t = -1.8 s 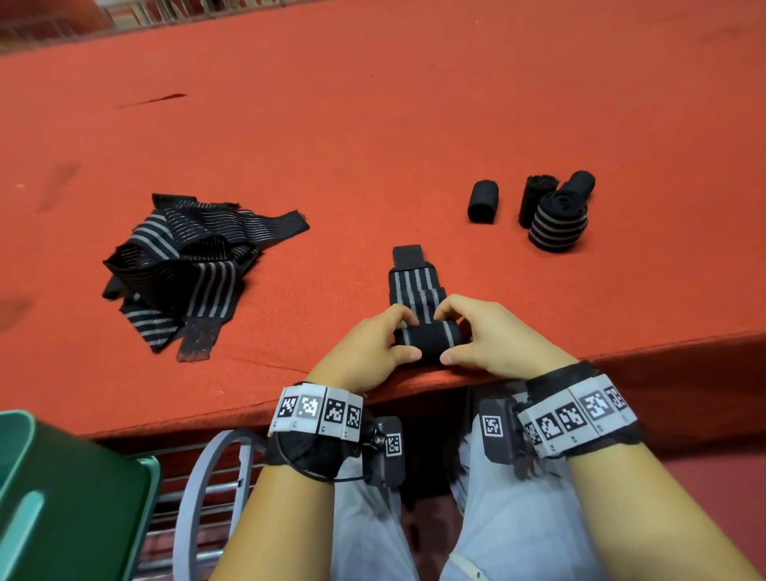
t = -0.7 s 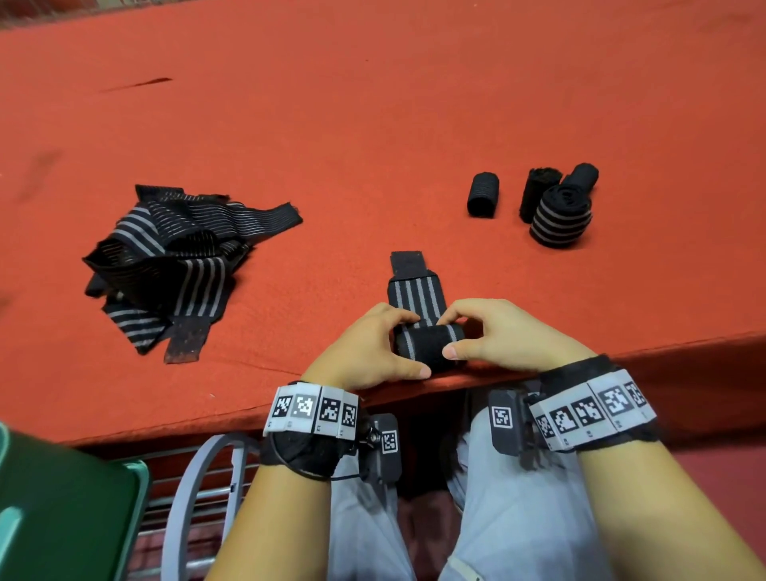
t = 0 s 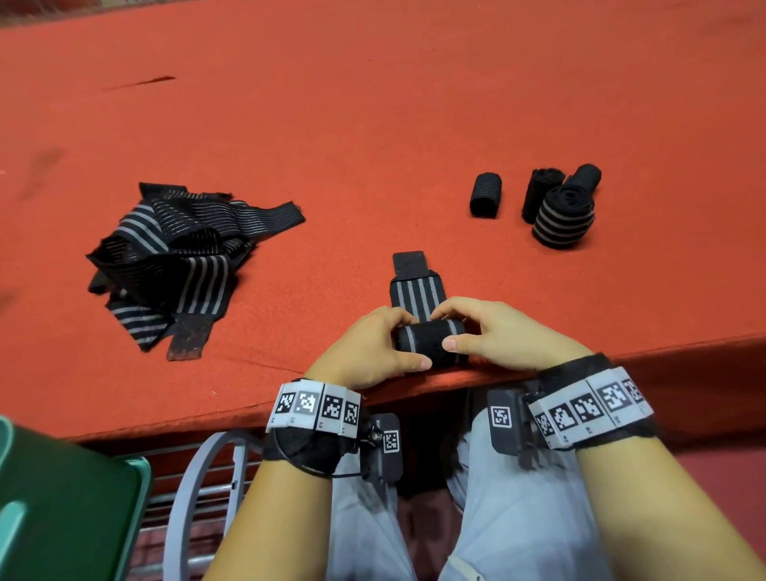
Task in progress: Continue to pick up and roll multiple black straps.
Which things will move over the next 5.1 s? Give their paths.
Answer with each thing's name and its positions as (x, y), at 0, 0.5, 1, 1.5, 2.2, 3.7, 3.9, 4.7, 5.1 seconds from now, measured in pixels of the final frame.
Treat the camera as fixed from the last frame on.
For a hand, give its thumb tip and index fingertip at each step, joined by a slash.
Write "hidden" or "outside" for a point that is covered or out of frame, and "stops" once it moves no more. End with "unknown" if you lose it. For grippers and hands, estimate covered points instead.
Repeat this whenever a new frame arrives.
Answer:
black wrap with grey stripes: (426, 328) (426, 327) (429, 341) (431, 334) (429, 323) (428, 328) (428, 324) (418, 308) (422, 302)
left hand: (431, 361)/(419, 325) (425, 351)/(419, 325) (424, 350)/(419, 342) (422, 326)/(415, 322) (419, 328)/(417, 299) (416, 311)/(410, 316) (413, 298)/(409, 313) (413, 305)/(405, 291) (413, 287)/(404, 272)
right hand: (443, 342)/(431, 320) (443, 353)/(427, 317) (443, 352)/(437, 336) (440, 327)/(446, 315) (436, 333)/(436, 306) (437, 332)/(434, 305) (434, 318)/(431, 303) (425, 303)/(425, 278) (425, 283)/(429, 279)

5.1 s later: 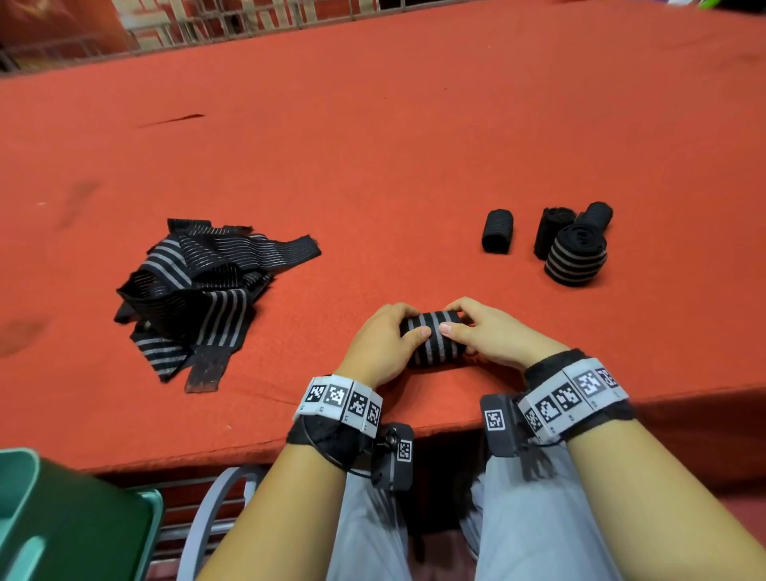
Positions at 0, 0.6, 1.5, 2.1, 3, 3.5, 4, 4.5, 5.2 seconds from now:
black wrap with grey stripes: (434, 338) (433, 334) (519, 259) (537, 246) (531, 268) stops
small black rolled strap: (498, 231) (498, 231) (498, 231) (498, 231) (497, 229) (497, 230) (515, 225) (521, 233) (522, 227)
small black rolled strap: (596, 216) (596, 216) (596, 216) (594, 217) (592, 220) (586, 215) (585, 222) (582, 223) hidden
left hand: (426, 325)/(418, 309) (422, 314)/(418, 313) (546, 289)/(515, 245) (560, 269)/(533, 235) (496, 229)/(485, 206) (498, 234)/(497, 209) (521, 235)/(525, 217) (535, 217)/(536, 218) (478, 208)/(471, 208)
right hand: (438, 321)/(442, 316) (434, 308)/(436, 312) (508, 248)/(508, 234) (549, 196)/(541, 194) (599, 205)/(597, 201) (583, 223)/(588, 207) (559, 215)/(564, 218) (555, 217)/(550, 220) (517, 184)/(517, 185)

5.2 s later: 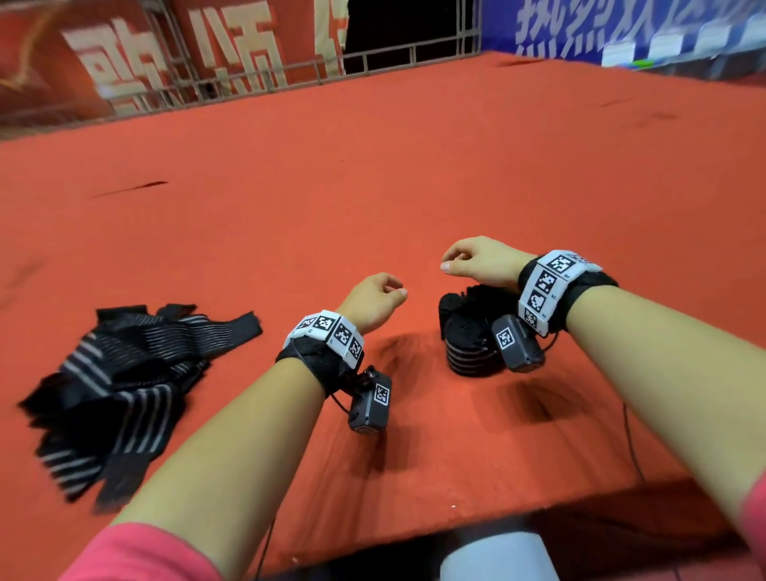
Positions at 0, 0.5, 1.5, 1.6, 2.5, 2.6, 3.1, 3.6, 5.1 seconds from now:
black strap with grey stripes: (141, 419) (141, 419) (132, 385) (137, 380) (193, 366) (199, 369) (199, 345) (234, 329) (306, 428)
pile of black straps: (126, 377) (126, 377) (131, 371) (133, 370) (83, 381) (83, 382) (119, 389) stops
left hand: (405, 291)/(402, 288) (206, 343)/(216, 337) (113, 433)/(96, 416) (116, 433)/(99, 417) (171, 372)/(161, 325) (152, 369)/(167, 332) (34, 373)/(31, 360) (217, 380)/(202, 323) (114, 483)/(134, 475)
right hand: (440, 267)/(443, 265) (246, 334)/(250, 322) (136, 371)/(136, 371) (144, 358)/(141, 359) (177, 359)/(164, 359) (183, 364)/(171, 366) (234, 324)/(221, 328) (225, 310)/(209, 316) (387, 411)/(382, 390)

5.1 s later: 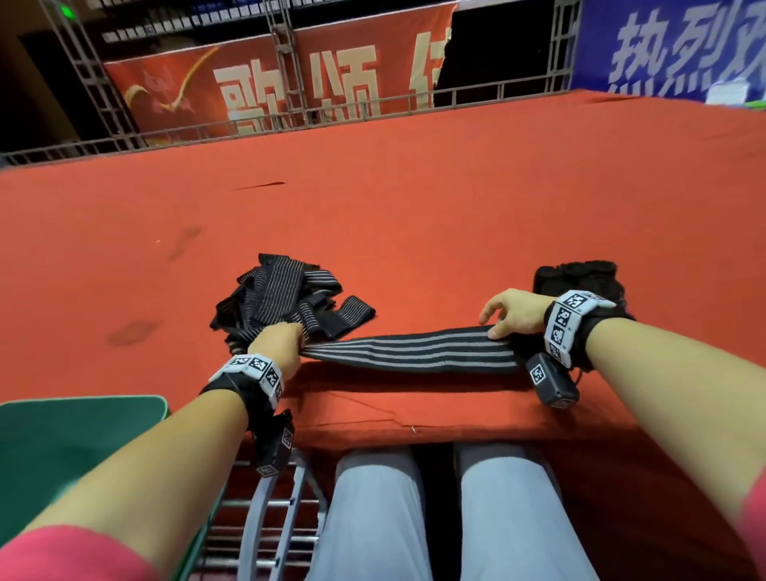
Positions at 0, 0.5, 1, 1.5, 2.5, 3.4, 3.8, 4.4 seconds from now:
black strap with grey stripes: (413, 351) (423, 373) (424, 377) (406, 395) stops
left hand: (287, 351)/(299, 349) (340, 372)/(331, 365) (344, 381)/(341, 363) (352, 343)/(351, 333) (227, 318)/(235, 308) (225, 323)/(234, 307) (257, 298)/(251, 290) (285, 270)/(271, 258)
right hand: (488, 336)/(482, 324) (510, 367)/(507, 354) (518, 364)/(508, 353) (457, 325)/(453, 319) (279, 303)/(262, 291) (309, 284)/(292, 285) (310, 286)/(303, 274) (293, 305)/(272, 292)

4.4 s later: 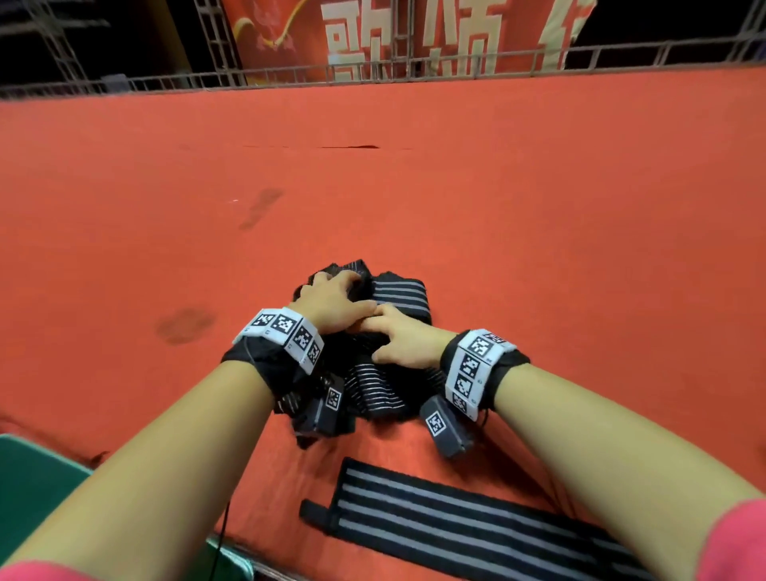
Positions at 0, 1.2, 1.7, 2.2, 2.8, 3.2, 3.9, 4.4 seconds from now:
black strap with grey stripes: (401, 296) (422, 263) (484, 249) (533, 237) (502, 320) (485, 308) (548, 268) (580, 255)
pile of black straps: (365, 353) (374, 347) (379, 348) (348, 327) (348, 324) (344, 326) (357, 324) (359, 324)
left hand: (373, 304)/(356, 277) (341, 333)/(359, 313) (360, 333)/(358, 318) (463, 332)/(449, 312) (434, 309)/(434, 306) (460, 304)/(457, 311) (416, 332)/(430, 313) (436, 309)/(436, 299)
right hand: (376, 357)/(350, 329) (454, 260)/(427, 256) (546, 231)/(513, 235) (585, 221)/(551, 223) (559, 311)/(526, 319) (490, 321)/(475, 249) (539, 270)/(567, 262) (577, 247)/(606, 241)

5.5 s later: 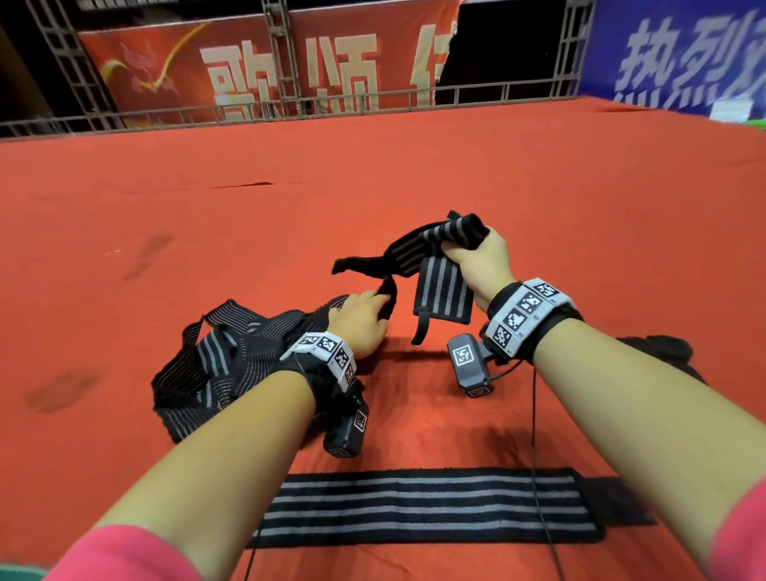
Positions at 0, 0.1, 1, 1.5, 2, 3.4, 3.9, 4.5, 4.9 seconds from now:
black strap with grey stripes: (440, 254) (448, 256) (470, 269) (453, 278) (439, 297) (449, 472) (449, 429) (472, 462) (438, 483)
pile of black straps: (254, 353) (255, 353) (253, 356) (254, 361) (200, 428) stops
left hand: (381, 319)/(387, 295) (368, 316)/(377, 297) (348, 323)/(354, 307) (364, 308)/(358, 295) (380, 311)/(377, 316) (414, 395)/(433, 385) (432, 376)/(378, 323) (350, 446)/(352, 424) (297, 468)/(300, 482)
right hand: (442, 242)/(454, 233) (452, 244)/(467, 235) (468, 257)/(477, 245) (450, 271)/(453, 249) (440, 297)/(442, 261) (439, 445)/(413, 374) (459, 373)/(456, 382) (539, 353)/(567, 387) (567, 425)/(577, 443)

